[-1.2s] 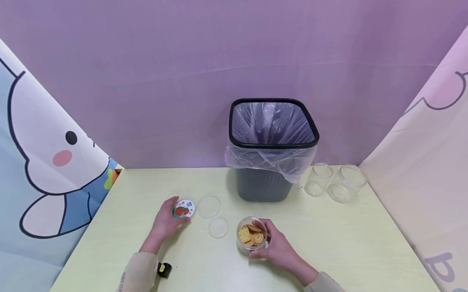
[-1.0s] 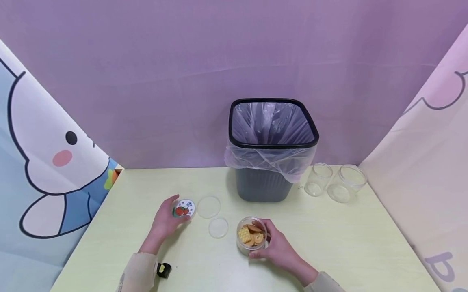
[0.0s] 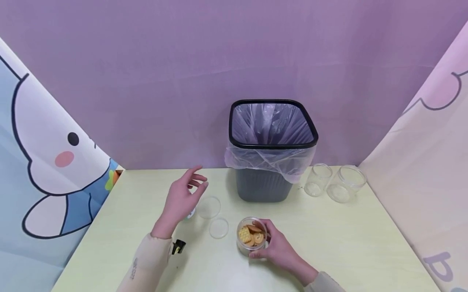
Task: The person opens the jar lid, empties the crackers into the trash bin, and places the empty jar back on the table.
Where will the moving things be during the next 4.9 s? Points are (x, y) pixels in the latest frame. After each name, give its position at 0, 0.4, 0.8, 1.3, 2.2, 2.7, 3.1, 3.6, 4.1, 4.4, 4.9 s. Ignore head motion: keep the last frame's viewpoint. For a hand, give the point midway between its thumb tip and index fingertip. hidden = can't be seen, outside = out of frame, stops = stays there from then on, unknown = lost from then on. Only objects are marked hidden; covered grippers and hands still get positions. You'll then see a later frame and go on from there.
clear plastic cracker jar: (252, 235) (252, 236) (252, 236) (252, 236) (255, 233) (278, 221) (303, 204) (329, 183) (343, 156) (343, 137) (331, 110)
left hand: (203, 175) (216, 158) (225, 147) (236, 132) (241, 130) stops
right hand: (250, 239) (250, 239) (250, 239) (250, 239) (254, 234) (277, 220) (304, 204) (330, 183) (341, 156) (341, 137) (329, 110)

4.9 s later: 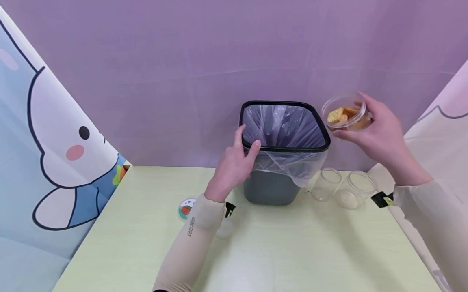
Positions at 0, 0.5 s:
clear plastic cracker jar: (346, 114) (328, 112)
right hand: (343, 113) (329, 111)

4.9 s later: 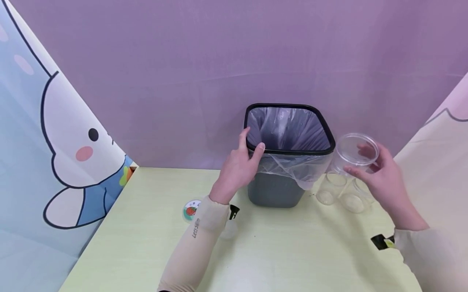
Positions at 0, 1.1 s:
clear plastic cracker jar: (354, 155) (335, 209)
right hand: (352, 156) (337, 207)

